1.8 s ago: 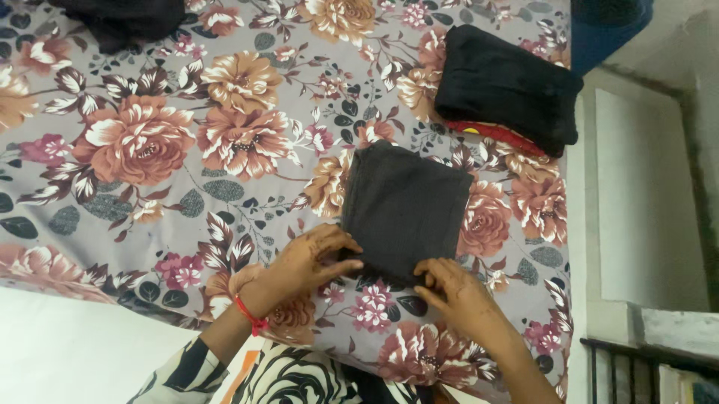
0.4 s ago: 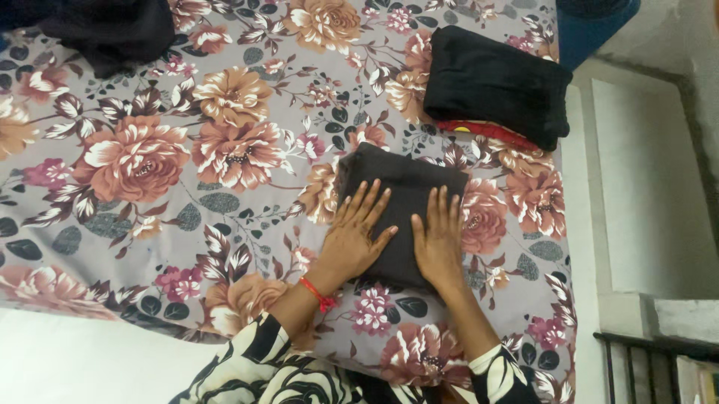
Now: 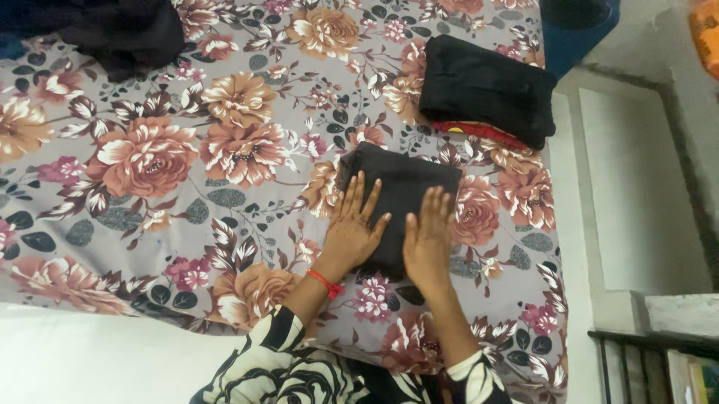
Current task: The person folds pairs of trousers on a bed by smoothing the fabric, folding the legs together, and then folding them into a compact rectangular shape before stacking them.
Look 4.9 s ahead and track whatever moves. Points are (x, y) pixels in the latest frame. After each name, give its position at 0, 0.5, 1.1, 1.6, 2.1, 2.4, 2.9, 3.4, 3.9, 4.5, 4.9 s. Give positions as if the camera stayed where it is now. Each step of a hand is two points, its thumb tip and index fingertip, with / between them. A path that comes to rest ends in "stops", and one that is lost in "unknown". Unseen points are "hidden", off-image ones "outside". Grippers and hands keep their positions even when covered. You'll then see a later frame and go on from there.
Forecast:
left hand: (389, 218)/(377, 180) (374, 261)/(382, 230) (364, 253)/(375, 235) (358, 256)/(369, 238) (354, 259)/(370, 246) (352, 269)/(363, 258) (388, 251)/(393, 225) (391, 246)/(367, 201) (418, 203)/(413, 168) (378, 176)/(368, 148) (382, 176)/(372, 147)
right hand: (412, 217)/(433, 192) (413, 260)/(427, 231) (429, 261)/(428, 248) (428, 266)/(429, 248) (443, 263)/(436, 252) (438, 278)/(430, 267) (451, 254)/(441, 230) (403, 249)/(442, 225) (428, 200)/(445, 174) (415, 190)/(449, 176) (421, 189)/(444, 171)

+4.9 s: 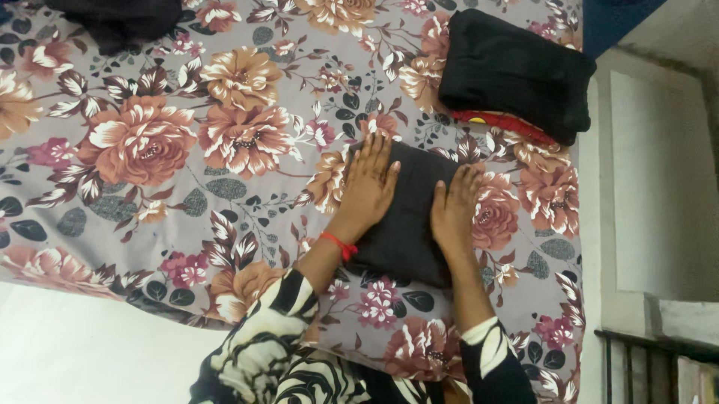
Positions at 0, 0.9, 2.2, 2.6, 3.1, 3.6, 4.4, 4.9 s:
folded dark grey trousers: (409, 213) (409, 213) (428, 208) (446, 212) (470, 229) (469, 222) (561, 67) (542, 72)
left hand: (400, 167)/(390, 134) (385, 224)/(386, 187) (392, 229)/(380, 225) (418, 241)/(410, 223) (437, 241)/(436, 238) (435, 175)/(414, 167) (513, 38)/(492, 24) (500, 54)/(483, 41)
right hand: (440, 182)/(465, 163) (441, 222)/(467, 197) (446, 238)/(460, 222) (501, 233)/(511, 216) (476, 275)/(538, 269) (477, 276)/(518, 251) (615, 97)/(646, 59) (586, 106)/(597, 83)

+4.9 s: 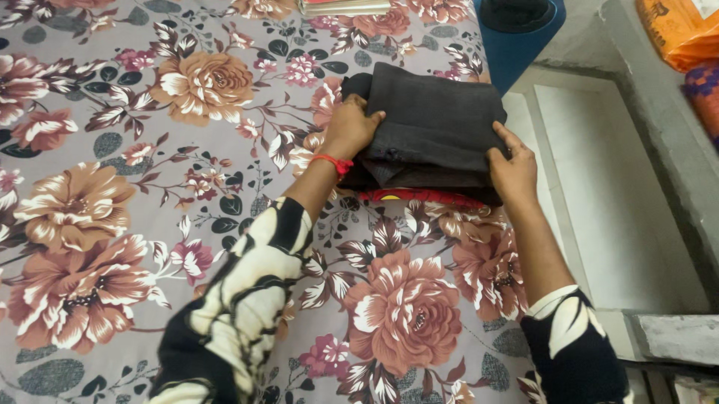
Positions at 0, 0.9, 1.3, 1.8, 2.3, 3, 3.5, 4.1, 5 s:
folded dark grey trousers: (434, 126) (419, 113) stops
black elastic-waist trousers: outside outside outside outside outside outside outside outside (39, 216)
right hand: (493, 153)/(497, 124) (440, 118)/(463, 97) (442, 116)/(462, 97) (396, 163)/(427, 133) (273, 212)/(302, 167) (59, 280)/(83, 223) outside outside/(2, 205) (225, 291)/(227, 266)

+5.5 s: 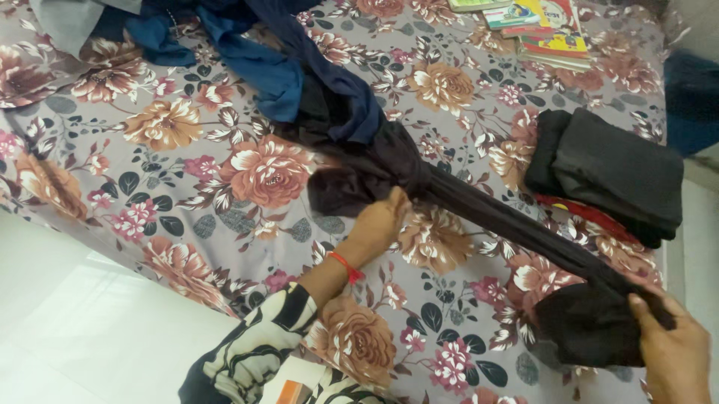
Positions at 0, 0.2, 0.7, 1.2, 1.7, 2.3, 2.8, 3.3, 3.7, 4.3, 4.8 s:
black elastic-waist trousers: (410, 174) (444, 200) (431, 201) (465, 208) (467, 227) (475, 276) (464, 270) (469, 266) (469, 281) (460, 278) (476, 264)
left hand: (408, 203)/(401, 197) (439, 237)/(413, 201) (484, 342)/(488, 323) (392, 237)/(390, 215) (384, 225)/(380, 213) (419, 359)/(409, 339) (378, 216)/(364, 185) (367, 174)/(369, 150) (382, 209)/(377, 183) (374, 240)/(367, 241) (373, 244)/(371, 240)
right hand: (634, 299)/(635, 283) (717, 324)/(708, 302) (500, 273)/(526, 239) (650, 315)/(652, 302) (481, 277)/(490, 244) (579, 371)/(565, 343) (487, 232)/(498, 214) (572, 213)/(584, 198) (456, 197)/(456, 184) (412, 195)/(420, 188) (394, 259)/(400, 244)

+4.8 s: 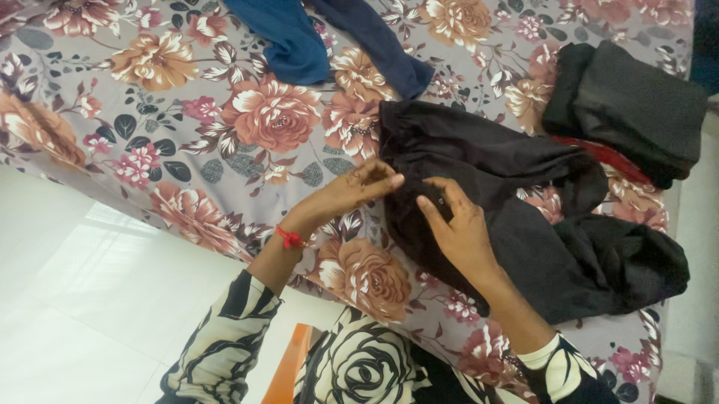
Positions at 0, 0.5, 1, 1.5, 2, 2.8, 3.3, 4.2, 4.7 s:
black elastic-waist trousers: (494, 208) (505, 218) (485, 215) (489, 214) (492, 216) (484, 216) (500, 230) (490, 244) (483, 238)
left hand: (395, 185)/(391, 182) (395, 204)/(406, 173) (334, 196)/(339, 184) (383, 132)/(377, 125) (402, 133)/(388, 123) (399, 134)/(398, 115) (390, 188)/(407, 166) (346, 192)/(368, 172) (351, 175)/(364, 145)
right hand: (421, 200)/(426, 185) (442, 191)/(434, 185) (368, 248)/(366, 223) (378, 231)/(381, 197) (370, 200)/(378, 196) (352, 208)/(359, 185) (423, 194)/(424, 171) (475, 216)/(431, 165) (361, 228)/(362, 200)

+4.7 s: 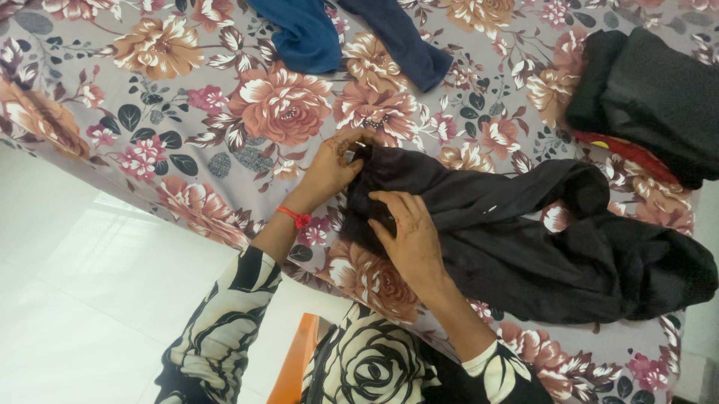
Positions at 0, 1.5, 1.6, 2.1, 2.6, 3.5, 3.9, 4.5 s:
black elastic-waist trousers: (500, 233) (495, 230) (494, 230) (498, 232) (497, 231) (514, 235) stops
left hand: (361, 166)/(375, 134) (353, 145)/(363, 132) (356, 146)/(365, 133) (358, 146)/(378, 130) (344, 140)/(353, 110) (423, 253)/(434, 240) (426, 251)/(426, 240) (429, 247)/(431, 232)
right hand: (372, 222)/(373, 193) (364, 236)/(355, 208) (363, 234)/(354, 207) (368, 221)/(367, 195) (408, 231)/(411, 205) (484, 267)/(478, 254) (473, 271)/(475, 248) (485, 264)/(489, 253)

